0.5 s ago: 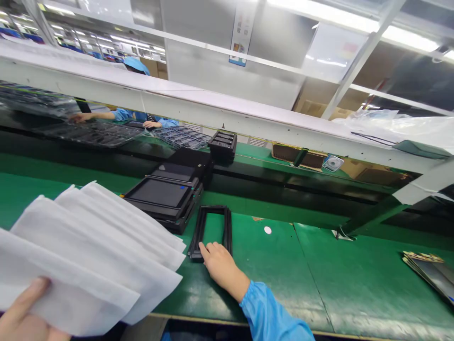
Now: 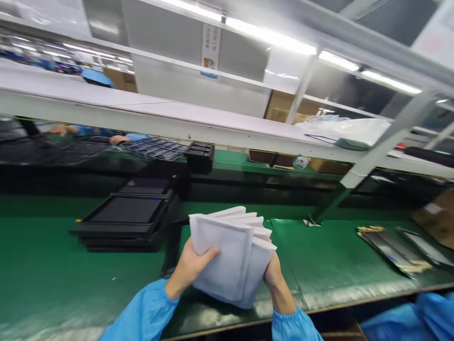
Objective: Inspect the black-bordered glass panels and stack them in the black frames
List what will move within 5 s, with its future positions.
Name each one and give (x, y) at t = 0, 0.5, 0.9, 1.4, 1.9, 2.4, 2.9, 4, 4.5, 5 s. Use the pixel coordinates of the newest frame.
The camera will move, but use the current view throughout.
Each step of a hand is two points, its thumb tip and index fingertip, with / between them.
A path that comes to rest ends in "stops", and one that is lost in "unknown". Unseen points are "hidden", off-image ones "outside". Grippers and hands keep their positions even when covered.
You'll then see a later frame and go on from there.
bundle of white foam sleeves: (228, 256) (259, 255) (259, 249) (260, 247) (265, 241) (261, 231) (276, 215) (247, 274) (255, 267) (187, 273)
stack of black frames with silvery ends: hidden hidden hidden hidden hidden (255, 272) hidden hidden hidden (249, 246)
left hand: (219, 250)/(209, 237) (252, 259)/(236, 218) (245, 235)/(233, 213) (246, 226)/(243, 218) (252, 214)/(248, 215) (259, 212)/(249, 196) (266, 195)/(258, 192) (241, 250)/(239, 245) (249, 241)/(249, 231) (163, 249)/(160, 240)
right hand: (266, 237)/(249, 223) (285, 243)/(274, 224) (278, 226)/(272, 227) (279, 229)/(275, 222) (287, 217)/(281, 217) (265, 244)/(278, 222) unknown

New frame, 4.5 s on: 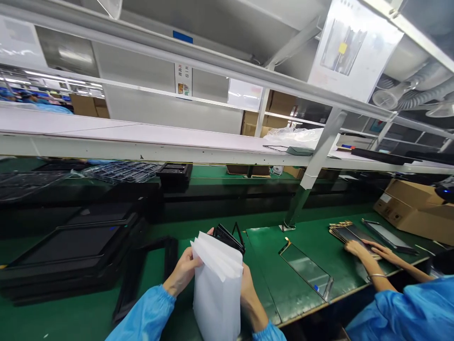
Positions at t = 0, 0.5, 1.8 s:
bundle of white foam sleeves: (217, 287) (134, 310) outside
left hand: (209, 258)/(214, 247) (102, 286)/(103, 275) outside/(32, 336)

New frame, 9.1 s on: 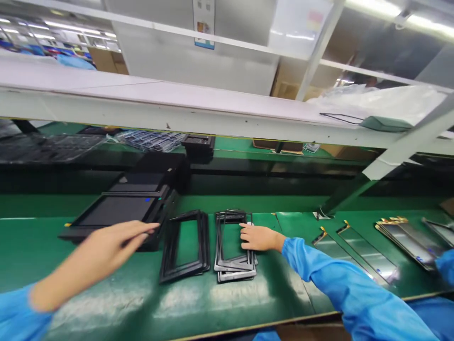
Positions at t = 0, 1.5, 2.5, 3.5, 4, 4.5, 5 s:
single black plastic frame: (233, 241) (249, 313) (252, 325) (250, 319) (251, 328) outside outside
black-bordered glass panel: (337, 254) (282, 333) (260, 326) (251, 321) (251, 328) outside outside
left hand: (149, 230)/(152, 224) (234, 275)/(237, 254) (232, 288)/(233, 264) (228, 280)/(228, 257) (231, 286)/(232, 266) (228, 302)/(228, 282) (240, 329)/(252, 283)
right hand: (244, 244)/(244, 248) (301, 321)/(297, 290) (278, 326)/(284, 294) (267, 323)/(276, 292) (273, 317)/(284, 285) (277, 294)/(273, 292) (254, 300)/(253, 284)

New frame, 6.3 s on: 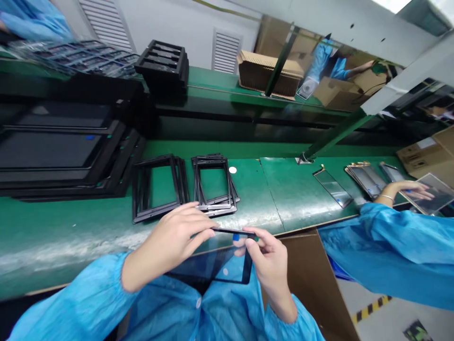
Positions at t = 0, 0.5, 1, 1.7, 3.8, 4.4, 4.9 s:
single black plastic frame: (209, 255) (213, 262) (212, 267) (220, 246) (31, 156) stops
black-bordered glass panel: (209, 255) (213, 262) (211, 267) (220, 246) (30, 153) stops
single black plastic frame: hidden hidden hidden hidden (204, 184) (216, 210) (212, 241)
black-bordered glass panel: (332, 188) (332, 188) (332, 188) (332, 188) (337, 182) (304, 206) (243, 248)
left hand: (212, 232)/(220, 230) (221, 232)/(234, 226) (206, 228)/(212, 228) (199, 219)/(194, 211) (201, 153)/(195, 155) (196, 174)/(195, 163) (199, 214)/(202, 192)
right hand: (245, 235)/(240, 230) (240, 233)/(231, 218) (252, 219)/(239, 238) (273, 222)/(258, 217) (318, 176)/(325, 175) unknown

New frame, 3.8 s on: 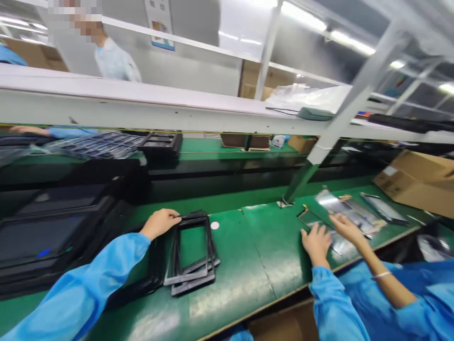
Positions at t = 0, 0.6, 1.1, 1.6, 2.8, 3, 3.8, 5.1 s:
single black plastic frame: (188, 248) (190, 285) (177, 335) outside (195, 337) (192, 336) outside outside
black-bordered glass panel: (321, 228) (284, 264) (224, 322) outside (198, 335) (193, 336) outside outside
left hand: (186, 215)/(181, 217) (170, 245)/(174, 231) (165, 296)/(174, 265) (154, 309)/(163, 283) (166, 297)/(175, 269) (167, 301)/(175, 274) outside/(196, 296) (176, 328)/(195, 299)

